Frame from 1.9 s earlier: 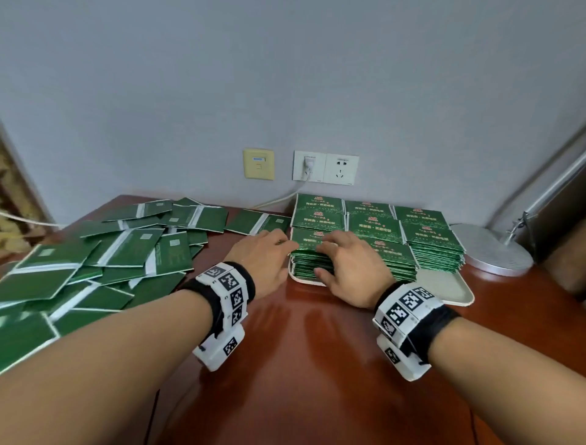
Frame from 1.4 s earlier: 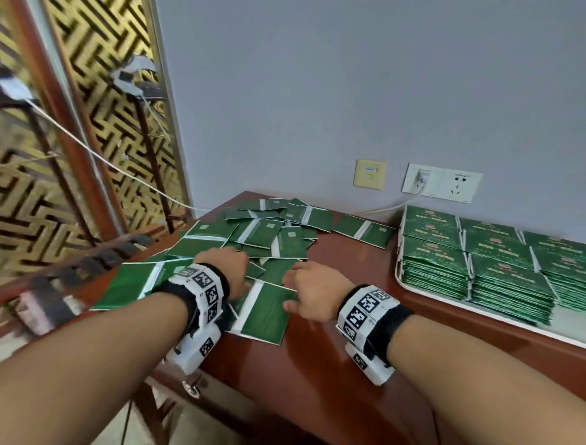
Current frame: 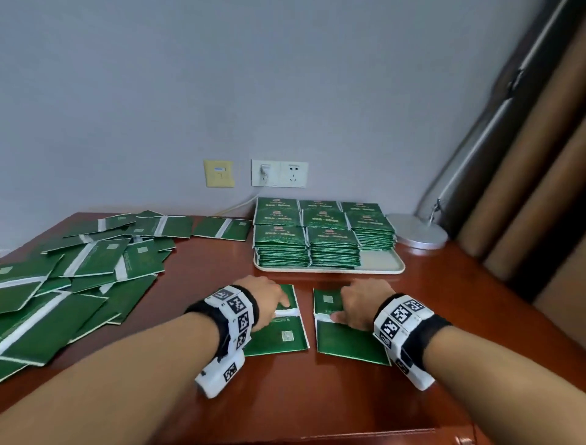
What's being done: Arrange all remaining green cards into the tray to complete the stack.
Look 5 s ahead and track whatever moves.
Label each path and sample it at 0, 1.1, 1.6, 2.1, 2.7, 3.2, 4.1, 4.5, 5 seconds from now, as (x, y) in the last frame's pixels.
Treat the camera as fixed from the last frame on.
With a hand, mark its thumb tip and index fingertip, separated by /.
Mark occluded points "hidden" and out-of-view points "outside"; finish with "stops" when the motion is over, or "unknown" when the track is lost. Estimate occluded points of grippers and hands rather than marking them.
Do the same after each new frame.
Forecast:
green card with white stripe: (350, 326) (357, 327) (354, 324) (343, 319) (336, 320) (332, 316) (332, 263) (329, 234) (330, 235)
green card with white stripe: (273, 323) (278, 320) (279, 318) (288, 317) (290, 317) (295, 313) (291, 267) (288, 232) (289, 236)
left hand: (269, 310)/(291, 301) (273, 313)/(273, 277) (273, 312)/(272, 285) (285, 326)/(292, 303) (278, 330)/(291, 306) (302, 329)/(294, 308) (296, 268)/(286, 270) (285, 220)/(293, 218) (301, 243)/(294, 230)
right hand: (328, 315)/(349, 305) (351, 311)/(349, 294) (345, 307)/(342, 295) (342, 333)/(343, 309) (347, 326)/(332, 309) (335, 333)/(336, 322) (333, 268)/(328, 266) (336, 231)/(322, 217) (318, 240)/(319, 227)

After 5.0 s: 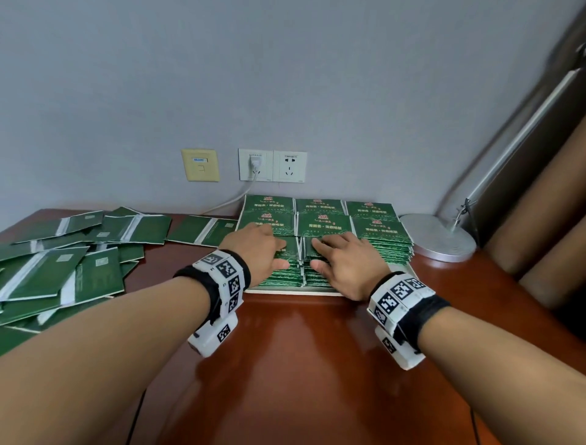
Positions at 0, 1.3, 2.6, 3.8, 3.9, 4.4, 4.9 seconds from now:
green card with white stripe: (277, 248) (264, 247) stops
green card with white stripe: outside outside (8, 371) (345, 364) (360, 366) stops
green card with white stripe: hidden hidden outside (244, 377) (261, 380) (263, 367) (257, 362)
left hand: (289, 262)/(283, 242) (250, 274)/(247, 241) outside (241, 372)/(268, 342) (251, 362)/(280, 337) (266, 363)/(286, 321) (267, 365)/(273, 301)
right hand: (311, 259)/(313, 239) (256, 272)/(266, 246) outside (318, 370)/(334, 354) (345, 365)/(351, 354) (364, 365)/(352, 329) (361, 365)/(356, 327)

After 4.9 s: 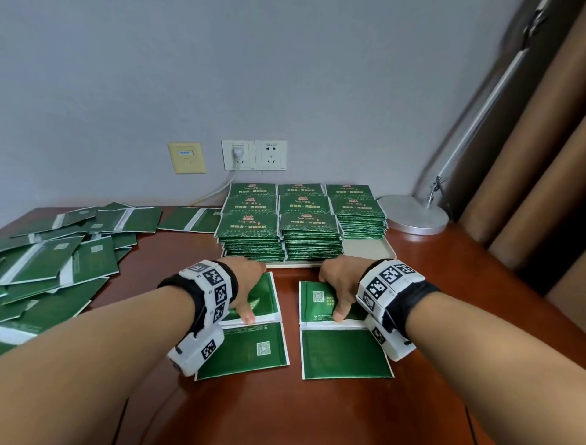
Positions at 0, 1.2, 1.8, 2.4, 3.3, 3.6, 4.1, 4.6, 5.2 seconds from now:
green card with white stripe: (343, 328) (319, 325) (310, 323) (307, 317) (348, 245) (368, 239) (362, 253) stops
green card with white stripe: (243, 326) (263, 315) (266, 316) (267, 311) (286, 218) (310, 194) (310, 201) (308, 208) (308, 206)
left hand: (251, 326)/(257, 274) (262, 346)/(265, 308) (248, 333)/(268, 307) (256, 329)/(263, 317) (290, 226)/(298, 213) (300, 191)/(311, 183) (299, 201)/(304, 198) (325, 210)/(306, 209) (314, 211)/(305, 196)
right hand: (336, 321)/(333, 292) (322, 351)/(327, 320) (322, 352)/(312, 333) (314, 332)/(301, 314) (358, 258)/(350, 252) (379, 243)/(365, 238) (366, 259)/(361, 257) (349, 274)/(354, 244) (350, 272)/(359, 255)

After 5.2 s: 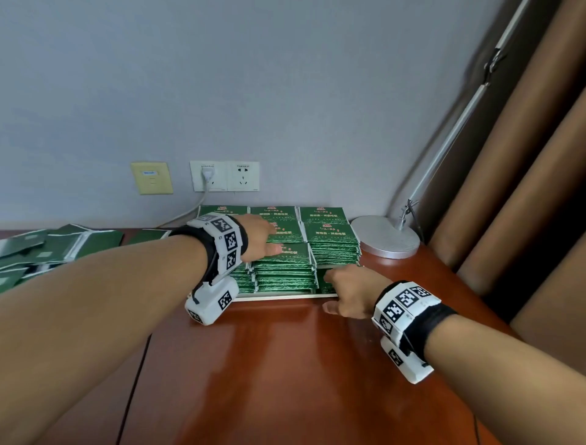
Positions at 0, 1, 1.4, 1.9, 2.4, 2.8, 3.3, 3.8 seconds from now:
green card with white stripe: hidden outside outside (71, 416) (259, 393) (312, 394) (317, 385) (318, 386)
green card with white stripe: hidden outside outside outside (134, 407) (196, 398) (215, 388) (216, 387)
left hand: (284, 244)/(275, 225) outside outside outside/(8, 379) (130, 397)/(167, 363) (205, 381)/(239, 343) (227, 365)/(236, 320) (226, 369)/(225, 329)
right hand: (322, 307)/(332, 286) outside outside (70, 417)/(94, 375) (243, 394)/(254, 347) (305, 370)/(297, 349) (307, 364)/(304, 324) (308, 369)/(305, 342)

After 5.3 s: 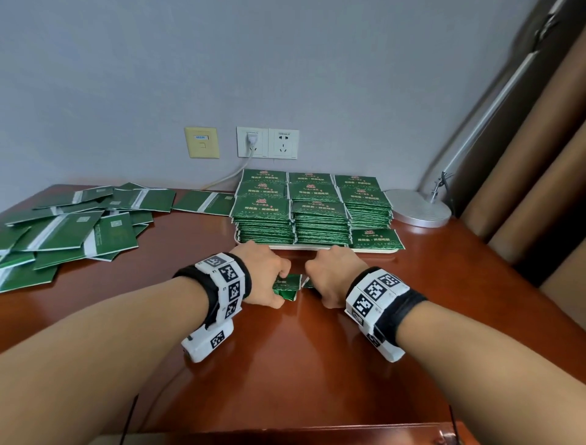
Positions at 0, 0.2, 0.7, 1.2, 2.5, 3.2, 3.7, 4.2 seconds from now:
green card with white stripe: (322, 284) (320, 282) (367, 236) (371, 235) (371, 232) (376, 236) stops
green card with white stripe: (278, 287) (278, 281) (278, 221) (267, 197) (263, 188) stops
green card with white stripe: (94, 239) (94, 239) (94, 239) (94, 239) (94, 239) (94, 239) (102, 238) (173, 273)
green card with white stripe: (4, 276) (4, 276) (4, 276) (4, 276) (4, 276) (4, 276) (28, 278) (62, 295)
left hand: (283, 299)/(281, 278) (276, 292)/(280, 279) (277, 220)/(273, 224) (261, 196)/(280, 189) (270, 222)/(266, 195) (93, 311)/(92, 260) (65, 317)/(45, 269) (97, 320)/(87, 306)
right hand: (322, 295)/(318, 279) (326, 293)/(320, 277) (374, 238)/(367, 236) (375, 229)/(366, 227) (357, 242)/(359, 233) (145, 294)/(171, 266) (86, 283)/(101, 243) (143, 273)/(162, 260)

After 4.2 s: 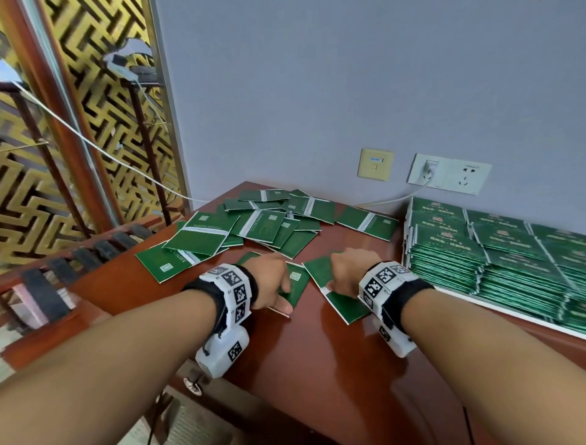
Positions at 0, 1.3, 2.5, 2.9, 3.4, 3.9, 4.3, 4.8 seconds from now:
green card with white stripe: (341, 286) (544, 405) (529, 395) (541, 379) (529, 385) (512, 373) (507, 362) outside
green card with white stripe: (275, 283) (437, 345) (445, 344) (449, 343) (463, 357) (465, 355) (470, 349) (504, 212)
left hand: (293, 313)/(282, 295) (433, 340)/(450, 309) (440, 340)/(436, 307) (432, 323)/(452, 319) (440, 370)/(459, 336) (442, 364)/(464, 333) (450, 338)/(458, 334) (490, 206)/(503, 210)
right hand: (326, 281)/(343, 274) (541, 386)/(529, 343) (528, 378)/(523, 351) (543, 368)/(540, 349) (559, 415)/(550, 389) (520, 395)/(519, 376) (523, 379)/(511, 356) outside

